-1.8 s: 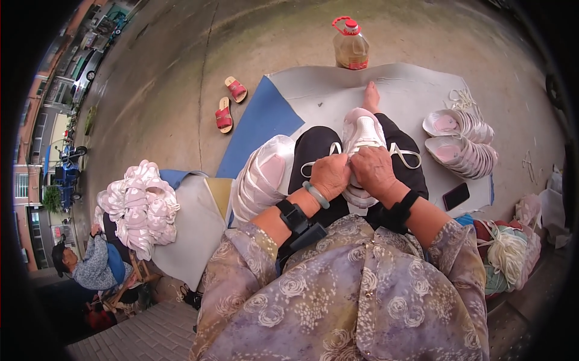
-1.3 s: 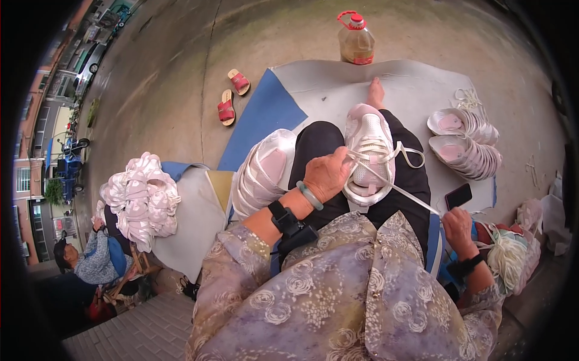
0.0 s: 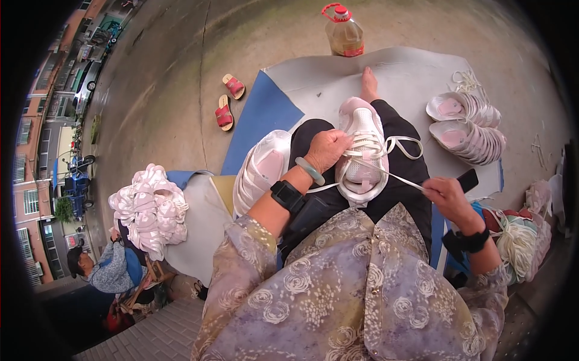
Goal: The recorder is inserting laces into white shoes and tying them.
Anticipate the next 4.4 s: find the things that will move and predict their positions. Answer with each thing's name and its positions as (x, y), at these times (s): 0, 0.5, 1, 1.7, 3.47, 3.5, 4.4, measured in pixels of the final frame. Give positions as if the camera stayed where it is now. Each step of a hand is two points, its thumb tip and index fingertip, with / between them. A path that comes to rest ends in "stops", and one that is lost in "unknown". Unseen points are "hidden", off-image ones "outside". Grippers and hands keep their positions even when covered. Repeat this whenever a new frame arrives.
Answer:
white and pink shoe upper: (363, 152) (366, 146) (361, 140) (362, 141) (364, 152) stops
white shoelace: (371, 155) (388, 153) (384, 144) (382, 147) (360, 164) (360, 163) (364, 161)
left hand: (352, 141)/(351, 146) (375, 157)/(374, 153) (372, 161)/(371, 155) (376, 157)/(374, 154) (306, 196)/(303, 199) (304, 193)/(302, 196) (277, 176)/(282, 172)
right hand: (427, 193)/(428, 191) (398, 170)/(402, 159) (377, 169)/(384, 152) (384, 166)/(384, 146) (384, 169)/(387, 152) (384, 169)/(387, 152) (416, 183)/(416, 177)

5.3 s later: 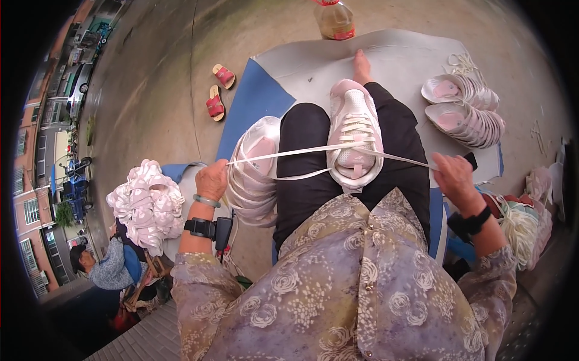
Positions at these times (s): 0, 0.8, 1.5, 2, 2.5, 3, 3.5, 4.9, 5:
white shoelace: (353, 144) (354, 145) (355, 141) (356, 142) (356, 142) (355, 138) (359, 140) (363, 146) (365, 146)
left hand: (226, 166)/(226, 162) (293, 178)/(287, 186) (323, 143)/(321, 147) (325, 139)/(323, 144) (325, 146)/(324, 150) (329, 142)/(328, 148) (338, 142)/(334, 139) (338, 152)/(339, 144) (340, 153)/(339, 146)
right hand: (438, 170)/(435, 156) (432, 163)/(429, 175) (392, 136)/(391, 141) (388, 143)/(389, 142) (385, 146)/(386, 146) (379, 145)/(385, 144) (371, 159)/(372, 169) (415, 184)/(415, 189) (412, 184)/(413, 188)

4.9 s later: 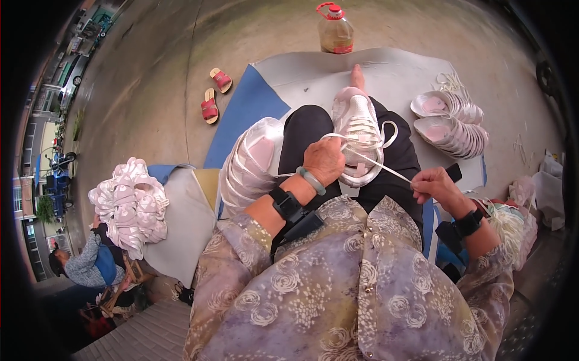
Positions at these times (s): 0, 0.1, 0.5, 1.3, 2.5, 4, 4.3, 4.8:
white shoelace: (364, 148) (365, 147) (371, 139) (366, 138) (353, 146) (348, 141) stops
white and pink shoe upper: (261, 152) (261, 152) (261, 152) (261, 152) (261, 152) (263, 140) (260, 139) (277, 141)
left hand: (339, 152)/(340, 146) (342, 153)/(341, 147) (365, 155)/(363, 156) (360, 154)/(360, 157) (256, 133)/(256, 137) (233, 147)/(228, 156) (221, 159)/(235, 159) (257, 176)/(259, 148)
right hand: (411, 184)/(411, 189) (408, 184)/(409, 188) (386, 145)/(387, 156) (373, 148)/(376, 153) (388, 153)/(383, 149) (378, 152)/(380, 148) stops

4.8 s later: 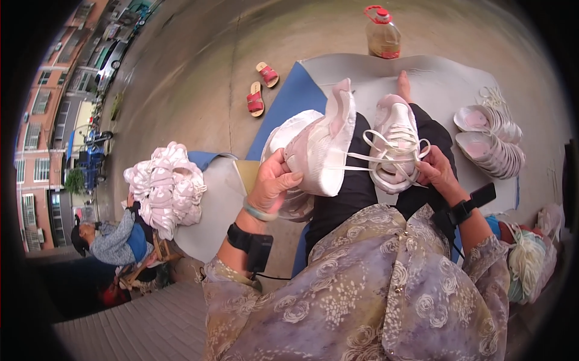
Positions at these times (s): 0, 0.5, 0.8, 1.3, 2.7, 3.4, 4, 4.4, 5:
white and pink shoe upper: (394, 144) (396, 144) (406, 132) hidden (400, 118) hidden hidden hidden hidden
white shoelace: (394, 148) (399, 147) (412, 145) hidden (409, 137) hidden hidden hidden hidden
white and pink shoe upper: (324, 144) (362, 143) (384, 149) (390, 142) (371, 147) (397, 152) (400, 149) (403, 147) (397, 149)
left hand: (302, 177)/(305, 149) (358, 168)/(353, 150) (384, 187)/(382, 168) (396, 195)/(389, 188) (350, 103)/(351, 104) (363, 172)/(353, 172) (386, 159)/(376, 156) (389, 162)/(382, 158) (382, 171)/(375, 165)
right hand: (417, 162)/(421, 158) (413, 161)/(417, 158) (412, 161)/(415, 157) (407, 173)/(420, 156) (392, 195)/(400, 146) (411, 202)/(426, 153) (425, 175)/(428, 146) (424, 174)/(424, 150) (515, 239)/(514, 240)

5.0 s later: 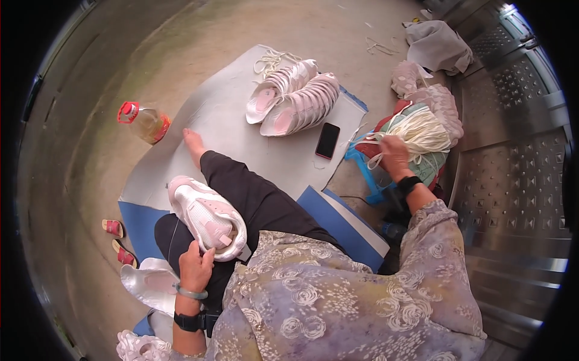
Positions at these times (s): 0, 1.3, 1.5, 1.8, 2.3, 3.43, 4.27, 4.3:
white and pink shoe upper: (209, 219) (192, 215) (192, 215) (192, 215) (192, 215) (201, 220) (206, 219) (206, 219)
white shoelace: (374, 153) (267, 197) (240, 209) (255, 192) (220, 223) (197, 209) (198, 204) (198, 204)
left hand: (212, 250)/(205, 251) (235, 202)/(261, 205) (229, 220)/(244, 232) (208, 253)/(211, 258) (222, 237)/(224, 234) (195, 214)/(188, 213) stops
right hand: (379, 144)/(379, 145) (252, 243)/(248, 240) (250, 191)/(254, 188) (315, 126)/(316, 122) (226, 225)/(224, 220) (207, 202)/(207, 202) (202, 196)/(207, 195) (202, 196)/(206, 195)

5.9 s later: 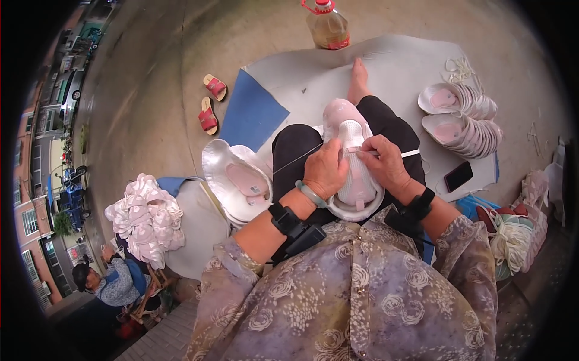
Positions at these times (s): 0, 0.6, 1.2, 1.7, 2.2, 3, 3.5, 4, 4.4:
white shoelace: (407, 154) (354, 148) (351, 142) (303, 149) (346, 149) (331, 151) (304, 193) (333, 151) (349, 147)
left hand: (345, 157)/(340, 147) (346, 157)/(341, 146) (346, 149)/(343, 145) (234, 153)/(233, 154) (325, 163)/(330, 156) (137, 145)/(137, 137) (94, 200)/(92, 193) (245, 188)/(243, 202) (329, 160)/(322, 166)
right hand: (360, 154)/(366, 149) (364, 149)/(366, 147) (356, 147)/(358, 146) (380, 149)/(372, 140) (386, 154)/(379, 146) (528, 162)/(527, 152) unknown

